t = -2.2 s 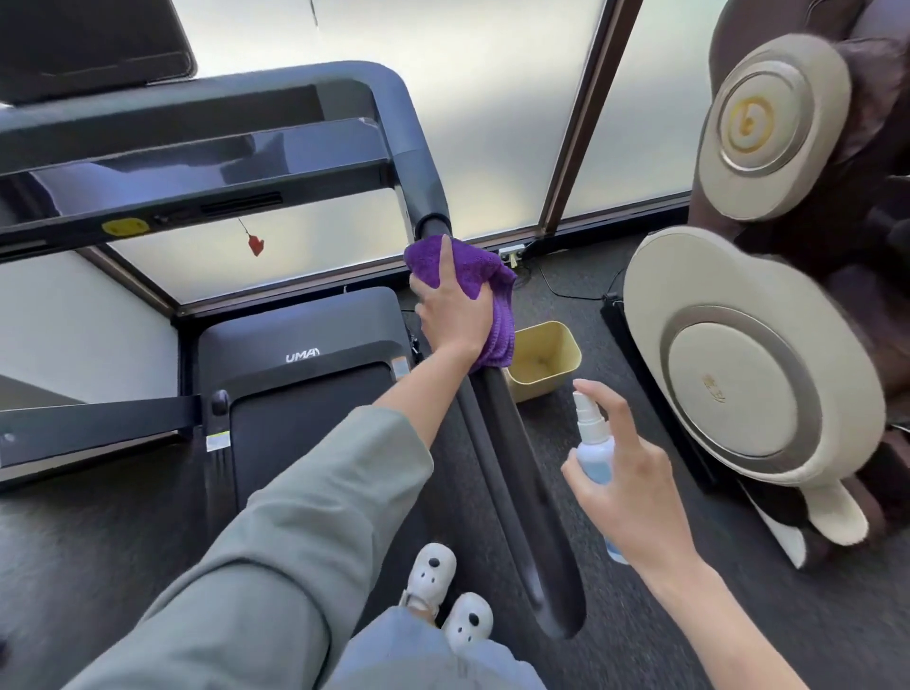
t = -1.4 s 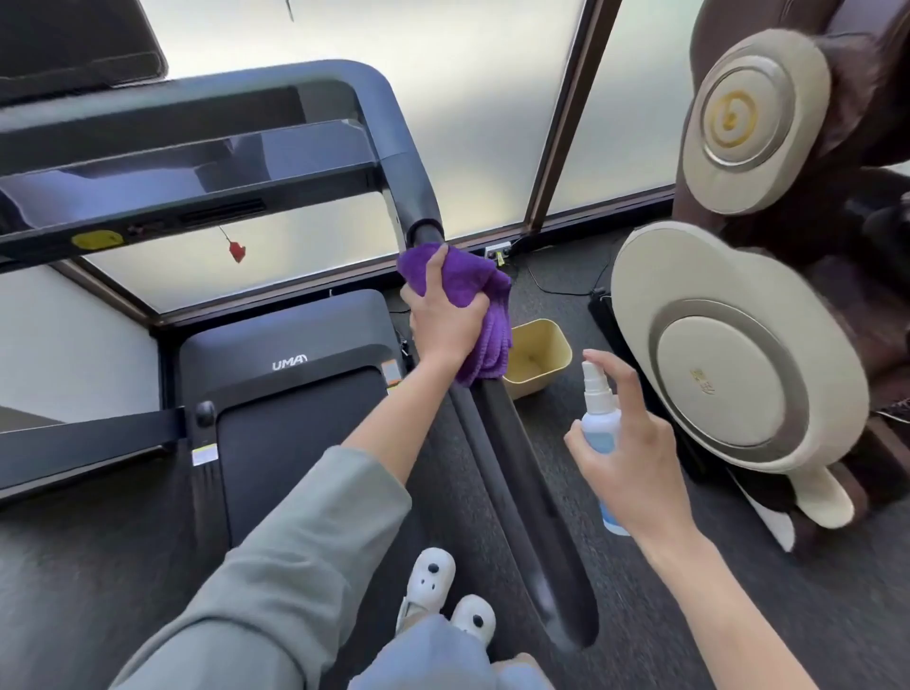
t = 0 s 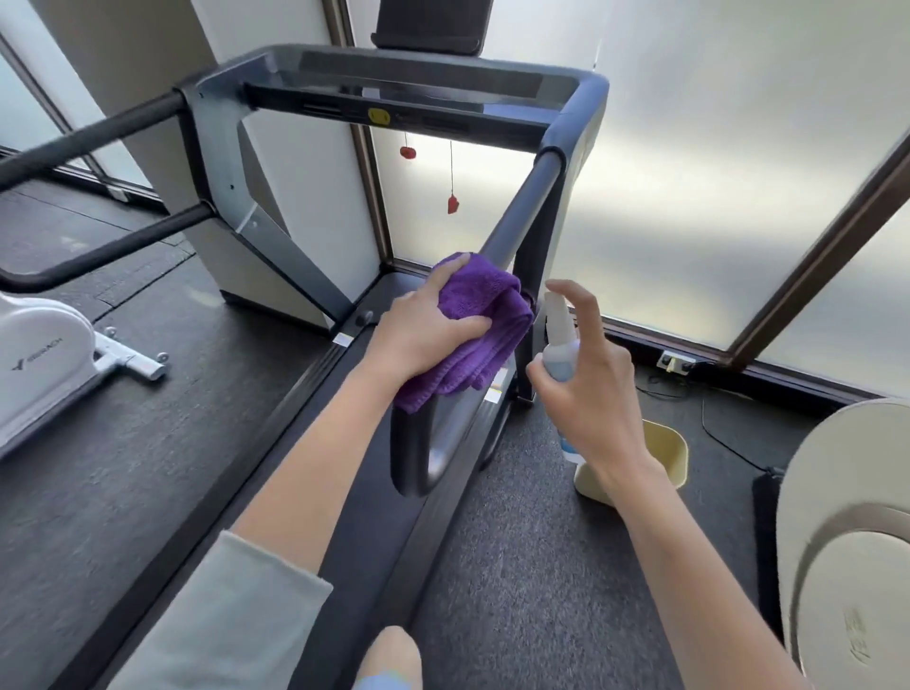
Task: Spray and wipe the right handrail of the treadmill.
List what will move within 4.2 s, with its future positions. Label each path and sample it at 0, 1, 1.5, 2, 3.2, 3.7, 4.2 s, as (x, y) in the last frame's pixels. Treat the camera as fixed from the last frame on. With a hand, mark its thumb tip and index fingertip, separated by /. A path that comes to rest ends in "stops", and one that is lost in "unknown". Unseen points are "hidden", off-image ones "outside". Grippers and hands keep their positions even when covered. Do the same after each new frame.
purple microfiber cloth: (471, 324) (527, 227) (543, 198) (493, 273) (478, 296) (521, 211) (521, 219)
small white spray bottle: (566, 374) (582, 297) (617, 245) (611, 277) (597, 276) (629, 211) (626, 222)
left hand: (493, 318)/(472, 251) (543, 216)/(535, 168) (559, 193)/(543, 141) (523, 263)/(504, 201) (512, 282)/(459, 227) (554, 195)/(512, 158) (547, 218)/(510, 166)
right hand: (540, 358)/(549, 285) (560, 288)/(576, 222) (591, 243)/(599, 179) (578, 276)/(584, 210) (571, 280)/(566, 221) (604, 216)/(606, 164) (603, 227)/(598, 175)

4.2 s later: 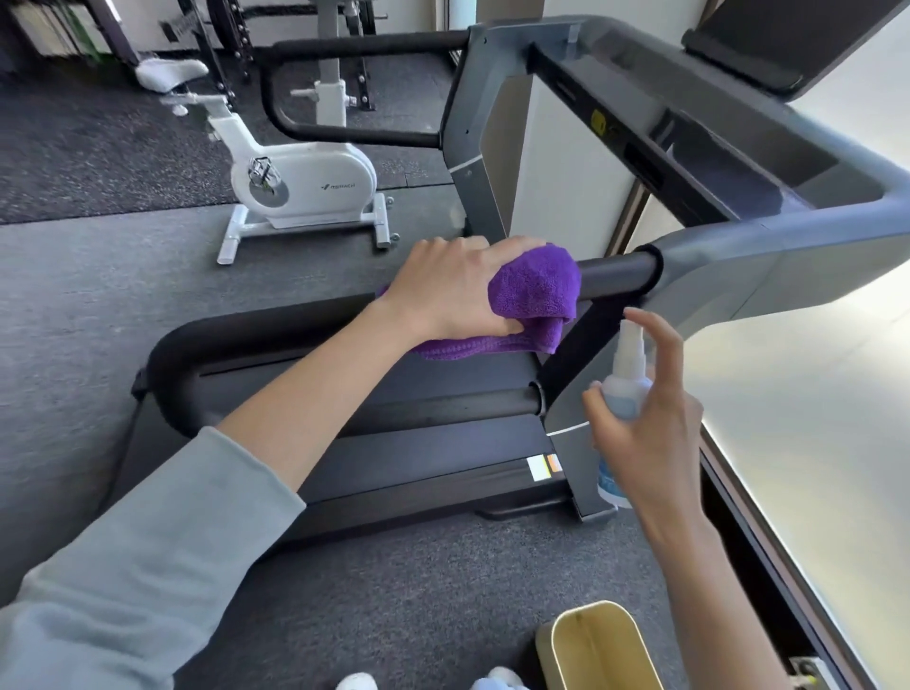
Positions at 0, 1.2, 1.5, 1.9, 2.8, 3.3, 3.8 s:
purple microfiber cloth: (500, 299) (167, 368) (190, 392) (178, 416) (169, 455) (225, 469) (249, 466)
small white spray bottle: (623, 411) (369, 459) (289, 494) (336, 494) (404, 477) (455, 461) (501, 456)
left hand: (534, 321)/(545, 231) (194, 388)/(165, 292) (215, 406)/(159, 339) (208, 427)/(133, 376) (199, 459)/(107, 424) (256, 471)/(165, 439) (280, 463)/(189, 435)
right hand: (596, 390)/(624, 318) (355, 433)/(349, 358) (285, 468)/(269, 396) (329, 472)/(321, 407) (390, 464)/(383, 412) (441, 450)/(430, 399) (487, 448)/(481, 394)

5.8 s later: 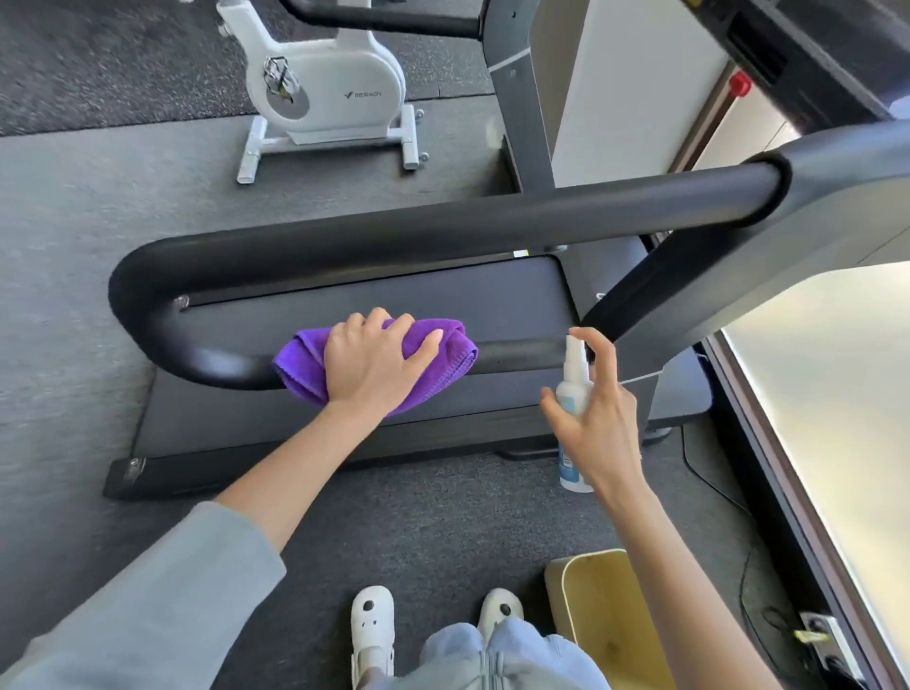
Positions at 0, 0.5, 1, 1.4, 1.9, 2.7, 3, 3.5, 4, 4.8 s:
purple microfiber cloth: (381, 363) (351, 370) (474, 351) (455, 360) (475, 352) (308, 371) (289, 373) (407, 357) (511, 346) (274, 372)
small white spray bottle: (574, 413) (591, 412) (628, 425) (601, 413) (640, 429) (542, 424) (518, 426) (551, 444) (630, 449) (498, 416)
left hand: (436, 333)/(398, 350) (400, 343)/(360, 347) (540, 329)/(497, 334) (519, 363)/(476, 328) (556, 360)/(519, 318) (374, 382)/(337, 335) (344, 378)/(305, 335) (473, 355)/(432, 329) (583, 364)/(546, 316) (312, 390)/(296, 341)
right hand: (549, 386)/(569, 335) (566, 391)/(580, 334) (603, 407)/(619, 348) (578, 395)/(591, 332) (611, 408)/(637, 350) (517, 402)/(537, 342) (496, 402)/(513, 342) (527, 418)/(550, 356) (604, 422)/(630, 366) (477, 398)/(482, 332)

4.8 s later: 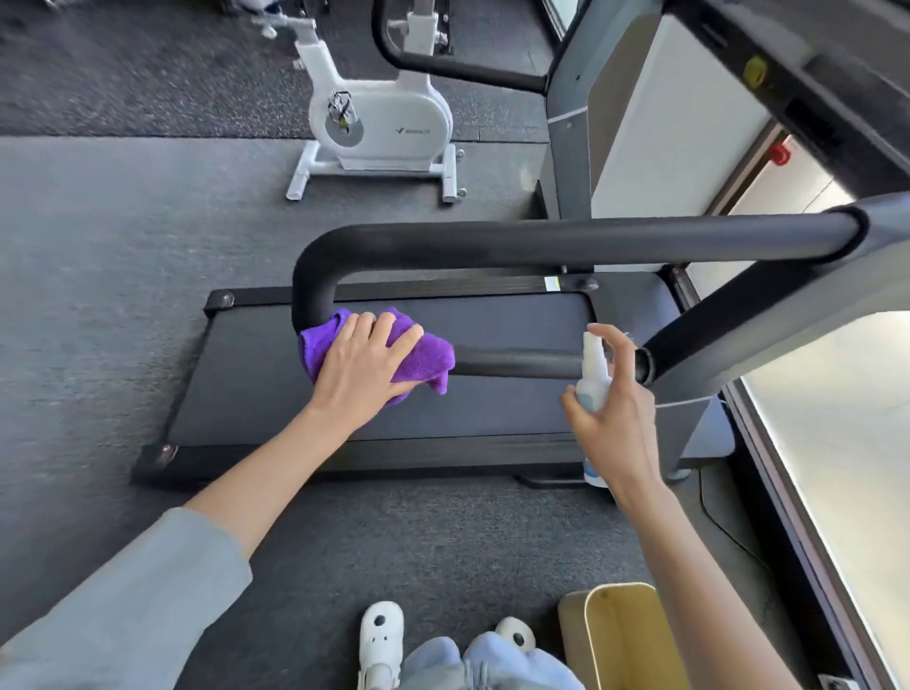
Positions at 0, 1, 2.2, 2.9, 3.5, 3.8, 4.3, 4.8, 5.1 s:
purple microfiber cloth: (380, 356) (316, 301) (323, 317) (331, 336) (376, 358) (408, 359) (524, 367) (611, 374) (530, 371)
small white spray bottle: (594, 407) (544, 412) (561, 407) (555, 409) (590, 437) (611, 423) (698, 422) (755, 444) (725, 441)
left hand: (409, 376)/(402, 331) (347, 296)/(285, 239) (350, 306)/(281, 267) (348, 314)/(277, 303) (371, 322)/(319, 355) (402, 326)/(365, 365) (521, 332)/(480, 368) (618, 337)/(565, 374) (526, 333)/(480, 363)
right hand: (573, 391)/(587, 332) (520, 393)/(535, 335) (537, 390)/(553, 332) (530, 393)/(545, 335) (563, 421)/(573, 364) (583, 408)/(595, 353) (664, 408)/(688, 353) (718, 426)/(751, 374) (692, 425)/(722, 368)

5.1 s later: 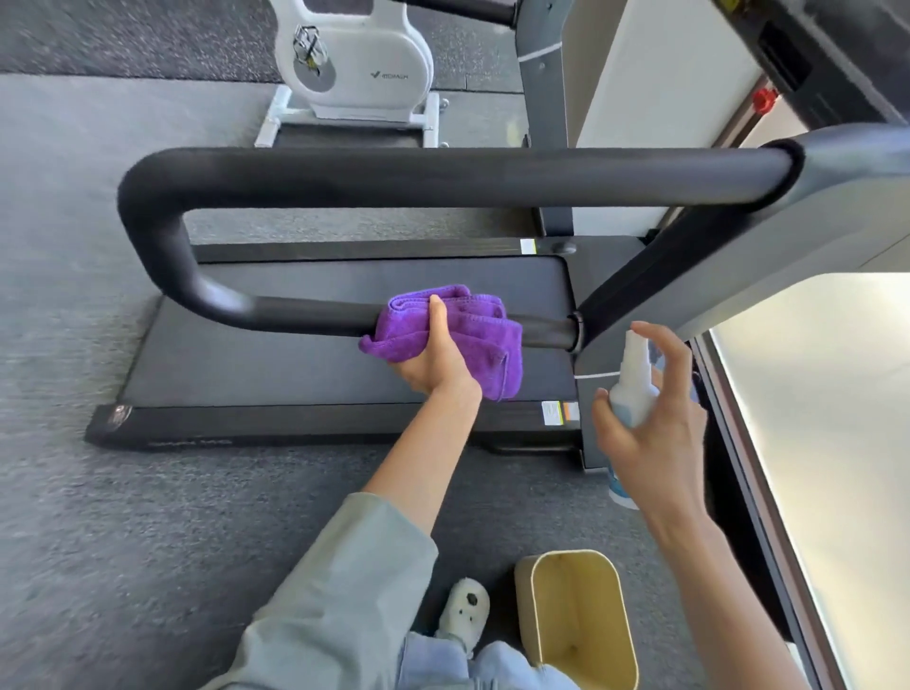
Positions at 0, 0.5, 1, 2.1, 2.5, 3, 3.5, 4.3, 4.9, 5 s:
purple microfiber cloth: (448, 336) (304, 326) (170, 299) (154, 183) (155, 185) (220, 164) (343, 176) (442, 178) (664, 177) (652, 183)
small white spray bottle: (631, 417) (467, 382) (382, 372) (591, 302) (568, 285) (552, 269) (615, 276) (680, 306) (768, 324) (765, 326)
left hand: (439, 292)/(399, 325) (280, 284)/(255, 317) (206, 271)/(128, 226) (242, 217)/(167, 79) (253, 213)/(181, 84) (371, 211)/(294, 108) (476, 212)/(401, 126) (571, 200)/(501, 117) (787, 209)/(718, 129) (755, 213)/(718, 121)
right hand: (602, 398)/(632, 335) (445, 364)/(455, 296) (369, 350)/(372, 273) (581, 268)/(646, 175) (553, 261)/(606, 158) (532, 245)/(583, 140) (590, 252)/(649, 148) (647, 275)/(726, 187) (727, 286)/(850, 195) (723, 290)/(840, 202)

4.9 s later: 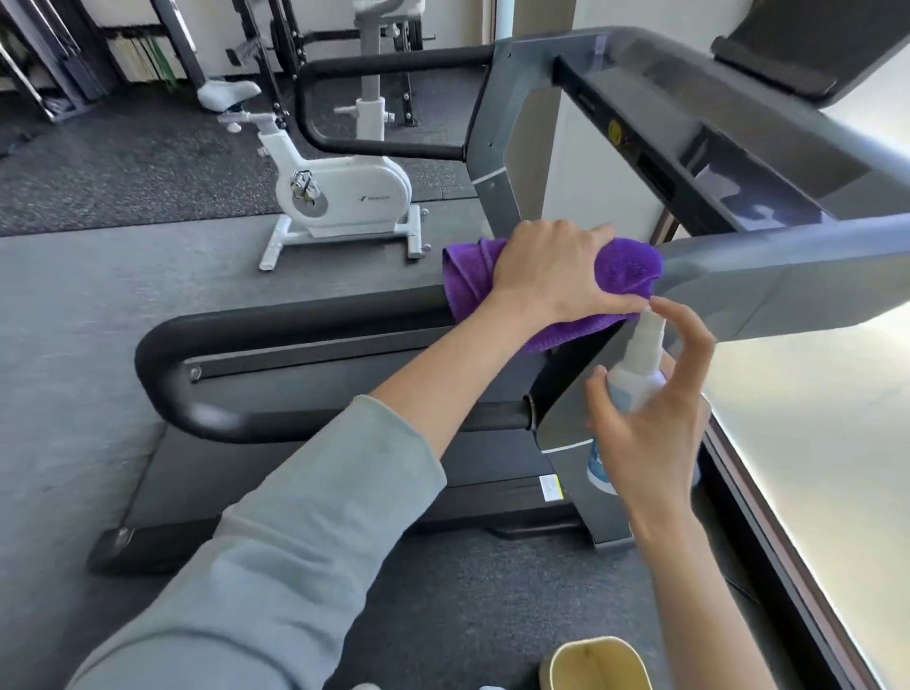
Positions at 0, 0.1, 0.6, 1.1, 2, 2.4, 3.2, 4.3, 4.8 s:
purple microfiber cloth: (555, 289) (546, 294) (551, 294) (419, 308) (303, 312) (170, 343) (249, 345) (453, 312) (565, 312)
small white spray bottle: (628, 401) (627, 402) (635, 386) (544, 379) (405, 379) (434, 402) (485, 426) (633, 401) (682, 419)
left hand: (644, 305)/(588, 250) (620, 312)/(587, 245) (635, 314)/(598, 255) (494, 323)/(467, 263) (385, 350)/(365, 273) (257, 343)/(200, 308) (168, 318)/(176, 358) (409, 274)/(381, 329) (527, 267)/(490, 305)
right hand: (600, 372)/(650, 306) (598, 376)/(646, 310) (607, 359)/(658, 297) (524, 355)/(558, 286) (389, 360)/(402, 287) (418, 379)/(435, 312) (461, 409)/(474, 343) (604, 379)/(651, 318) (647, 391)/(709, 334)

